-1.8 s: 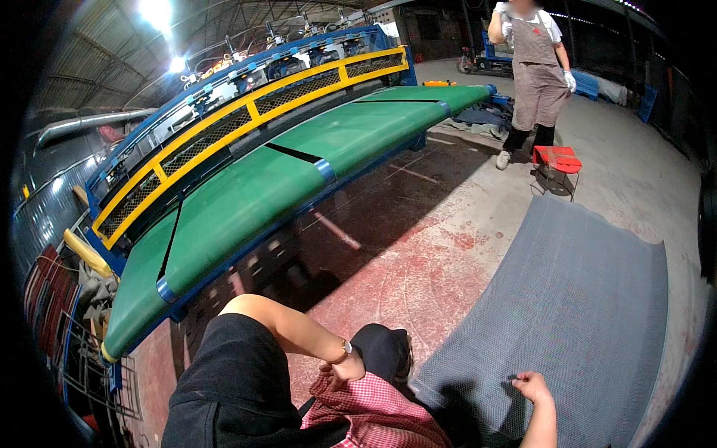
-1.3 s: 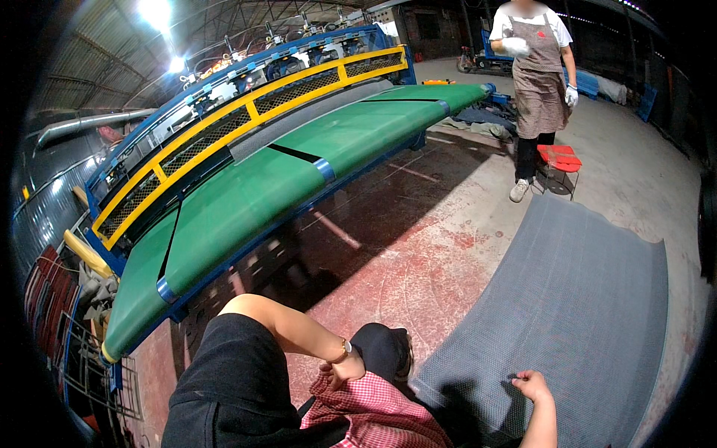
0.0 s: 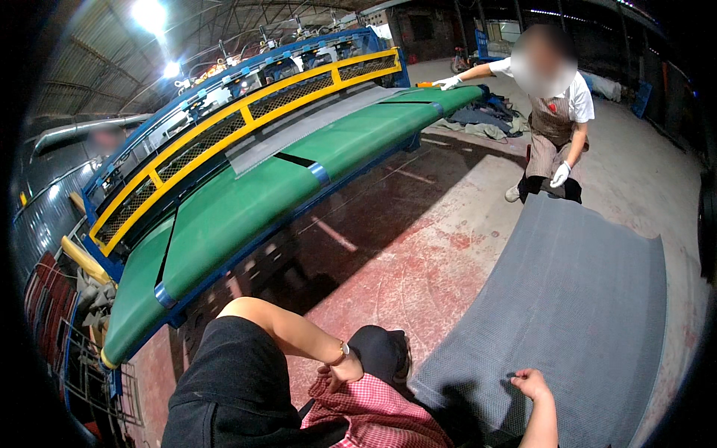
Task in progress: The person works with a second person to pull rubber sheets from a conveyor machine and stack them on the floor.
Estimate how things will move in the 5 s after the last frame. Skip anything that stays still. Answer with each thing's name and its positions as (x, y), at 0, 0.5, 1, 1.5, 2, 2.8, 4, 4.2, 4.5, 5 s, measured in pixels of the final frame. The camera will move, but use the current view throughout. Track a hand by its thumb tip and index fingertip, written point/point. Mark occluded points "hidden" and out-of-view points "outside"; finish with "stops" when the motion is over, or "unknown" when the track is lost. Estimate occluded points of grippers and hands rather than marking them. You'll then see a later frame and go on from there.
gray textured rubber sheet: (307, 122) (307, 122) (307, 122) (307, 122) (307, 122) (307, 122) (328, 141) (337, 143) (338, 146) (344, 154)
left hand: (332, 392)/(328, 383) (336, 388)/(331, 379) (332, 391)/(328, 382) (335, 389)/(330, 381) (337, 395)/(332, 382) (290, 213)/(298, 217) (301, 211)/(309, 213) (310, 218)/(317, 220) (324, 227)/(329, 239) (360, 261)/(364, 274)
right hand: (512, 381)/(518, 377) (512, 381)/(519, 377) (512, 381)/(519, 377) (514, 382)/(521, 379) (513, 391)/(523, 386) (477, 415)/(487, 410) (371, 277)/(372, 279) (366, 242)/(364, 254) (359, 222)/(345, 237) (370, 245)/(365, 253)

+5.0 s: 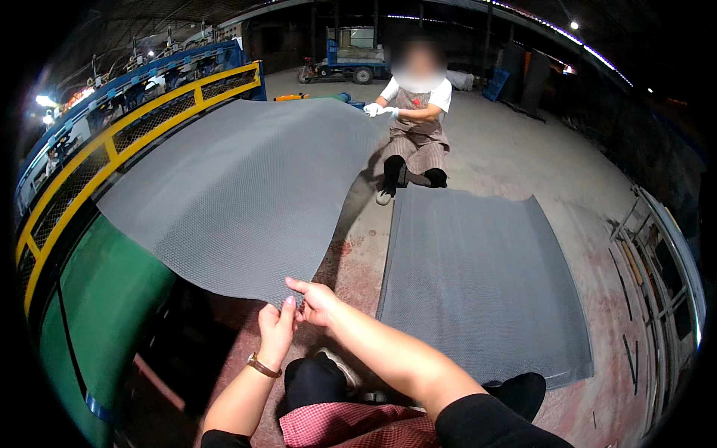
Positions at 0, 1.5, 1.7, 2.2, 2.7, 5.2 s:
gray textured rubber sheet: (247, 185) (296, 197) (304, 195) (294, 211) (280, 209) (303, 217)
left hand: (291, 299)/(298, 310) (204, 301)/(188, 277) (205, 305)/(193, 280) (190, 287)/(179, 285) (147, 241)/(130, 244) (129, 217)/(136, 217)
right hand: (290, 279)/(286, 287) (416, 294)/(410, 296) (440, 292)/(433, 294) (495, 285)/(489, 286) (540, 266)/(532, 268) (574, 259)/(566, 259)

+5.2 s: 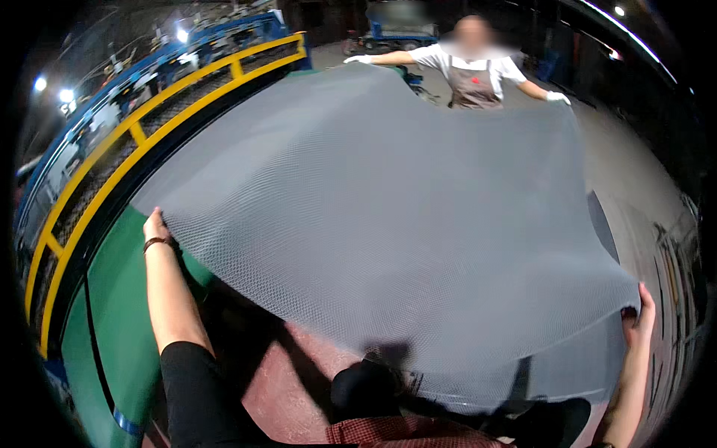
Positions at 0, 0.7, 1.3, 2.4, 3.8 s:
gray textured rubber sheet: (375, 213) (558, 263) (578, 310) (566, 304) (553, 304)
left hand: (160, 203)/(169, 202) (321, 165)/(313, 133) (532, 390)/(541, 385) (419, 377)/(412, 367) (408, 379)/(390, 367)
right hand: (646, 292)/(636, 289) (660, 324)/(656, 324) (576, 389)/(590, 380) (616, 379)/(613, 378) (599, 388)/(589, 393)

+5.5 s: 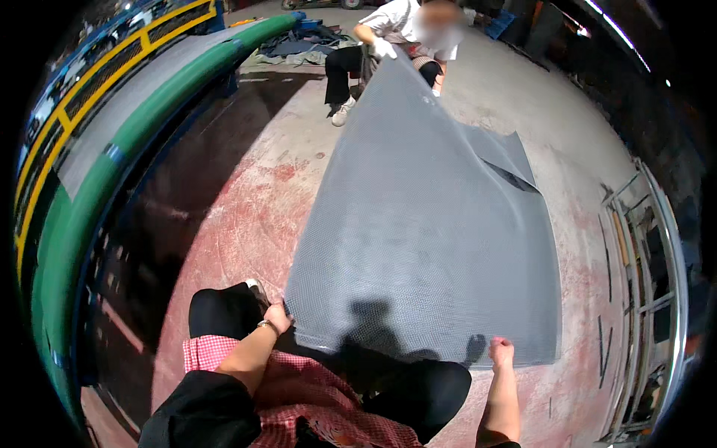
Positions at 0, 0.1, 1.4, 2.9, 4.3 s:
gray textured rubber sheet: (423, 230) (416, 226) (224, 312) stops
gray textured rubber sheet: (137, 95) (137, 95) (137, 95) (180, 124) (215, 117)
left hand: (291, 317)/(280, 302) (292, 318)/(281, 304) (193, 231)/(189, 223) (129, 214)/(136, 207) (109, 214)/(119, 217)
right hand: (492, 342)/(493, 341) (493, 337)/(494, 336) (338, 308)/(356, 283) (167, 213)/(172, 215) (246, 222)/(250, 215)

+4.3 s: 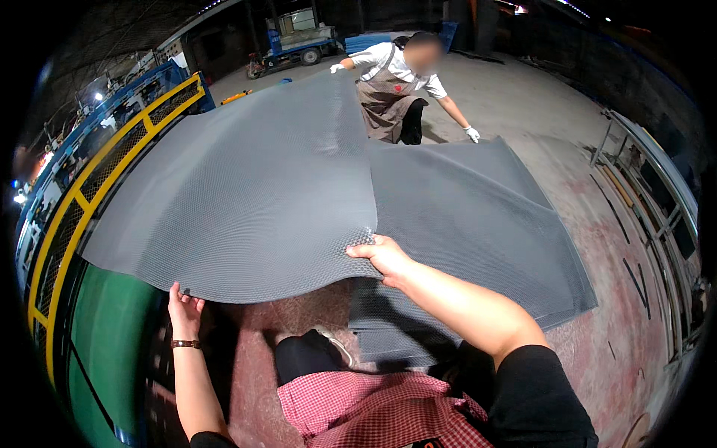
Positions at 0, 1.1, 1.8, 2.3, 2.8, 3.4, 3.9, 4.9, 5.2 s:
gray textured rubber sheet: (247, 185) (216, 202) (228, 188) (249, 191) (226, 206) (248, 201) (336, 203) (467, 227) (492, 226)
left hand: (175, 281)/(185, 283) (155, 294)/(158, 292) (124, 260)/(126, 264) (113, 261)/(113, 266) (115, 257)/(119, 264) (114, 257)/(117, 260) (112, 243)/(119, 245) (273, 272)/(262, 268) (404, 202)/(395, 177)
right hand: (349, 249)/(346, 245) (493, 166)/(488, 167) (556, 147)/(548, 144) (569, 166)/(567, 167) (565, 173)/(567, 181) (554, 170)/(556, 177) (547, 187)/(550, 190) (532, 298)/(541, 292) (509, 305)/(517, 293)

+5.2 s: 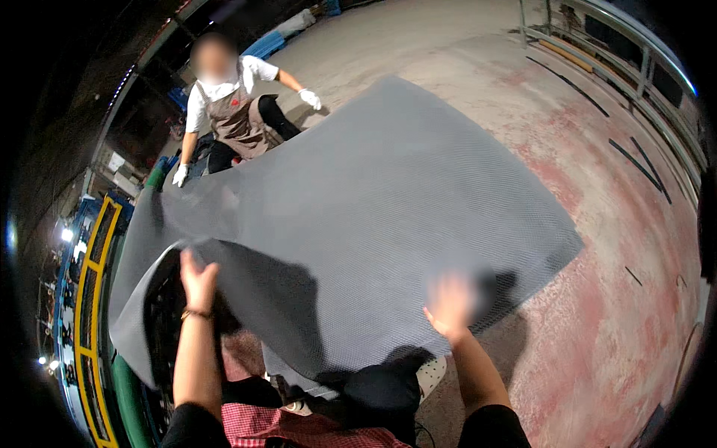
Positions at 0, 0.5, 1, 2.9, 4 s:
gray textured rubber sheet: (353, 218) (400, 223) (349, 234) (348, 230) (201, 325)
left hand: (213, 266)/(195, 246) (399, 348)/(421, 333) (337, 378)/(337, 362) (297, 394)/(301, 383) (139, 381)/(130, 375)
right hand: (434, 299)/(440, 280) (449, 292)/(462, 276) (359, 347)/(343, 309) (504, 299)/(502, 303) (389, 328)/(394, 325)

